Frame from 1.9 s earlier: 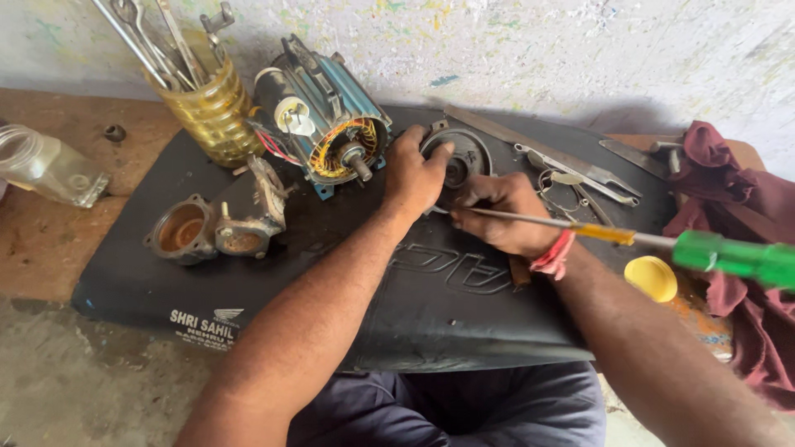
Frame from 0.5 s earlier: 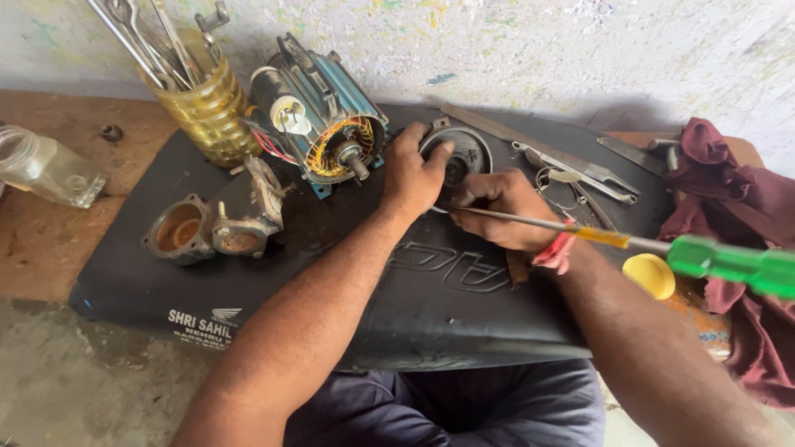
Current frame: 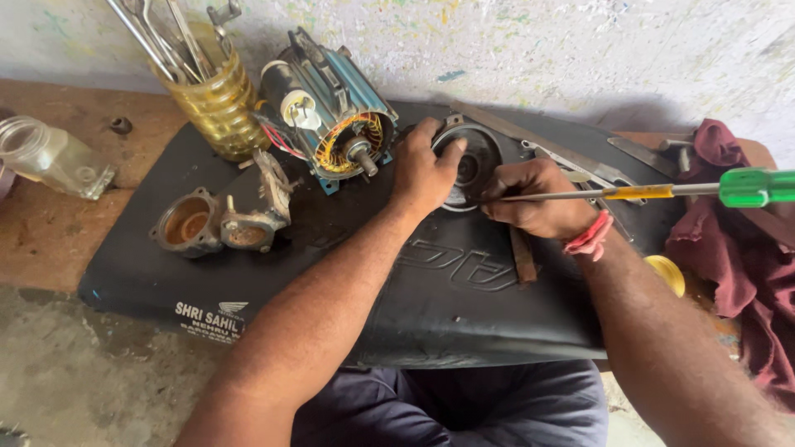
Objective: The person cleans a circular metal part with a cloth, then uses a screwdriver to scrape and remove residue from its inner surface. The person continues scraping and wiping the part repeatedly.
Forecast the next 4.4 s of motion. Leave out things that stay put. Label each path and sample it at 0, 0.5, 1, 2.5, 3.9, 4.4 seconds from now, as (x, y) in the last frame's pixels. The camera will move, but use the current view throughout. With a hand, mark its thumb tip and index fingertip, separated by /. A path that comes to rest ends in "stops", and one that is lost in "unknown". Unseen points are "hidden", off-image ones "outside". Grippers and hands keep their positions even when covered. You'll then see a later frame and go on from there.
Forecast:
round metal motor end cover: (462, 168) (459, 169) (464, 167) (455, 170) (477, 163) (458, 180)
long green-handled screwdriver: (638, 192) (610, 217) (636, 217) (602, 231) (749, 227) (748, 209)
left hand: (459, 144)/(443, 138) (460, 143)/(446, 137) (457, 142)/(442, 138) (456, 142)/(442, 137) (476, 140)/(475, 118) (452, 147)/(451, 127)
right hand: (473, 213)/(475, 211) (476, 213)/(476, 206) (474, 207)/(469, 200) (472, 215)/(476, 208) (580, 133)/(591, 136) (537, 174)/(546, 176)

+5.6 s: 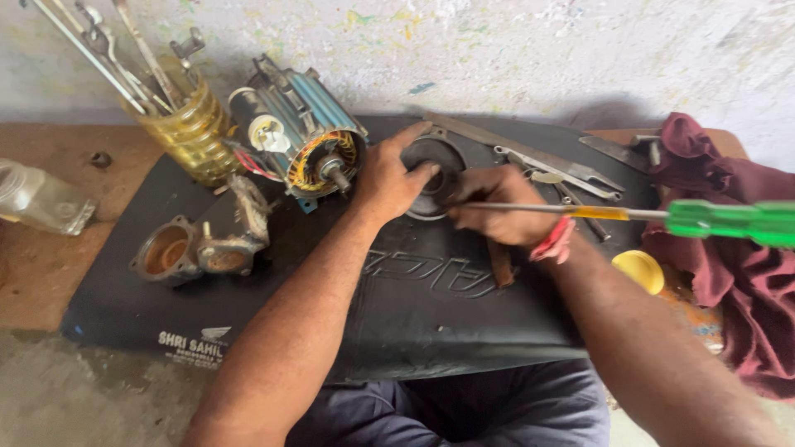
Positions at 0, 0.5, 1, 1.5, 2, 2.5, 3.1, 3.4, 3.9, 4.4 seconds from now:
long green-handled screwdriver: (600, 212) (611, 197) (563, 233) (599, 221) (643, 233) (644, 217) (619, 225) (598, 198) (589, 158) (578, 170)
left hand: (435, 168)/(427, 122) (433, 168)/(423, 125) (435, 168)/(422, 124) (436, 154)/(417, 126) (423, 157)/(414, 119) (432, 176)/(431, 128) (434, 141)/(425, 137) (444, 153)/(437, 126) (442, 149)/(439, 128) (442, 155)/(441, 131)
right hand: (457, 214)/(458, 209) (456, 205)/(457, 201) (442, 210)/(447, 205) (456, 204)/(460, 203) (491, 163)/(497, 162) (488, 168)/(489, 164) (478, 167)/(482, 165) (468, 190)/(468, 187) (464, 201)/(461, 204) (464, 195)/(462, 198)

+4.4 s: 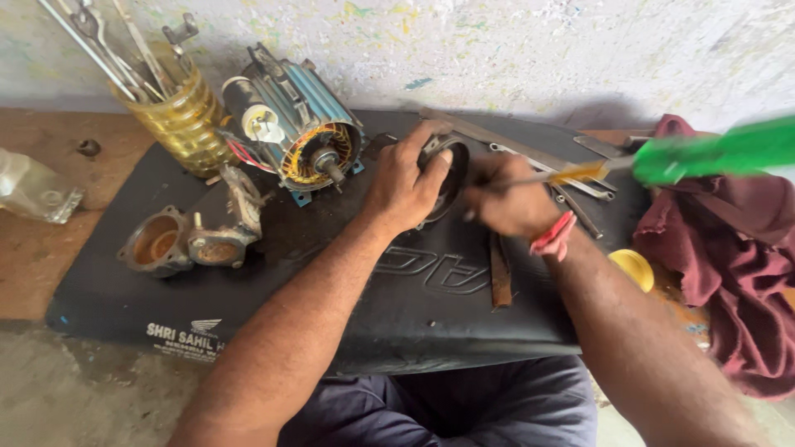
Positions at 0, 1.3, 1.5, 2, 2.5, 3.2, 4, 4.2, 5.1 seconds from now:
round metal motor end cover: (445, 179) (445, 179) (443, 180) (445, 177) (450, 162) (433, 176) stops
long green-handled screwdriver: (579, 173) (584, 158) (589, 125) (633, 162) (604, 149) (606, 158) (608, 206) (610, 190) (566, 246)
left hand: (444, 153)/(444, 130) (442, 153)/(444, 131) (442, 149)/(443, 124) (442, 153)/(435, 110) (455, 172)/(435, 129) (450, 143)/(440, 142) (419, 138)/(411, 146) (425, 136)/(409, 142) (427, 151)/(409, 134)
right hand: (464, 194)/(462, 198) (463, 198)/(463, 202) (464, 201)/(459, 205) (480, 183)/(481, 186) (463, 191)/(460, 196) (464, 203)/(459, 206) (472, 183)/(472, 178) (466, 192)/(460, 183) (439, 208)/(438, 202)

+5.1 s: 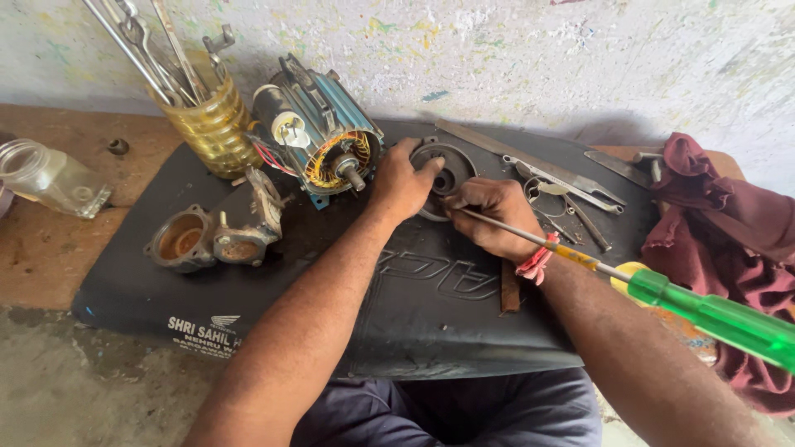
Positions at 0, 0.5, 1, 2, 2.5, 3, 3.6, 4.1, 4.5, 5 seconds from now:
round metal motor end cover: (442, 180) (439, 180) (441, 180) (472, 177) (455, 179) (451, 202) (449, 214) (455, 224) (451, 241) (447, 244)
long green-handled screwdriver: (571, 255) (567, 239) (594, 216) (688, 236) outside (605, 173) (614, 199) stops
brown sandpaper strip: (509, 284) (509, 284) (509, 284) (509, 284) (509, 284) (509, 284) (506, 263) (520, 238) (471, 227) hidden
left hand: (439, 161)/(422, 145) (439, 162)/(421, 146) (441, 160)/(425, 143) (467, 185)/(468, 168) (459, 163)/(442, 133) (460, 182)/(446, 147) (452, 172)/(450, 167) (457, 187)/(454, 168) (458, 214)/(440, 198) (455, 213)/(444, 201)
right hand: (450, 215)/(449, 209) (449, 209)/(455, 205) (455, 211)/(455, 206) (568, 136)/(571, 141) (617, 129)/(626, 95) (667, 241)/(683, 226) (496, 273)/(524, 266) (519, 253)/(522, 228) (478, 257)/(473, 233) (440, 286)/(462, 220)

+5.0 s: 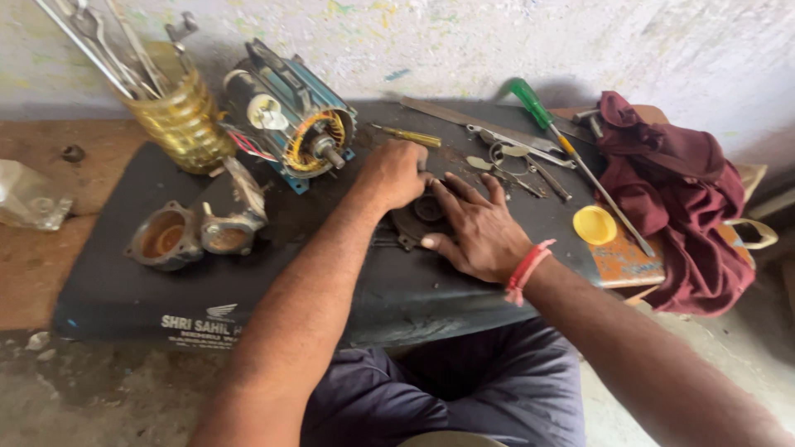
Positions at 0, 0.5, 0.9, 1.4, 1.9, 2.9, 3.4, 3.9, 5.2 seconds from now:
left hand: (432, 180)/(421, 170) (436, 179)/(421, 169) (434, 176)/(419, 166) (431, 177)/(415, 172) (435, 177)/(417, 167) (434, 176)/(414, 165) (433, 176)/(416, 170) (435, 175)/(414, 169) (452, 156)/(439, 153)
right hand: (428, 242)/(441, 181) (421, 251)/(447, 189) (419, 255)/(443, 191) (422, 247)/(444, 185) (425, 258)/(445, 192) (421, 259)/(443, 191) (424, 251)/(445, 188) (422, 258)/(443, 188) (516, 143)/(507, 133)

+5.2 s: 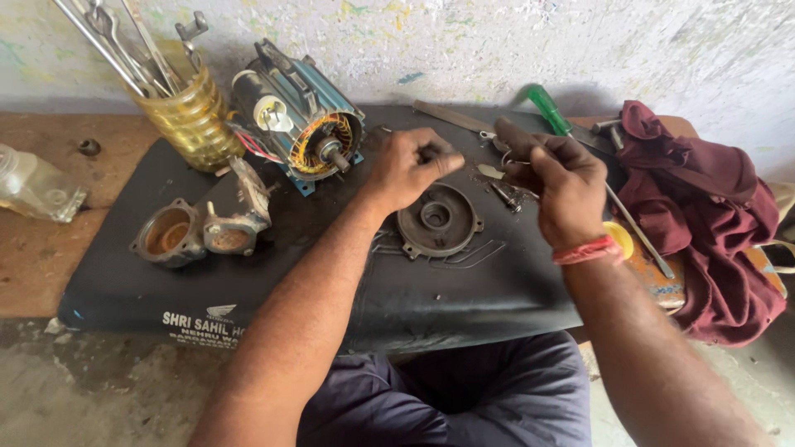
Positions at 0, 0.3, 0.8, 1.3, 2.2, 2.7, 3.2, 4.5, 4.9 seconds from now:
brown sandpaper strip: (514, 139) (448, 152) (474, 149) (454, 173) (447, 191) (456, 188) (448, 191) stops
left hand: (462, 165)/(449, 161) (440, 136)/(438, 139) (408, 198)/(430, 171) (416, 212)/(427, 204) (426, 199)/(428, 186) (408, 226)/(421, 200) (400, 217)/(416, 205) (394, 220)/(419, 213) (408, 214)/(399, 209)
right hand: (530, 154)/(521, 143) (465, 149)/(454, 160) (467, 151)/(472, 159) (450, 182)/(454, 175) (451, 201)/(452, 190) (456, 200)/(454, 188) (449, 206)/(449, 191) (450, 204)/(458, 189) (451, 203)/(451, 189)

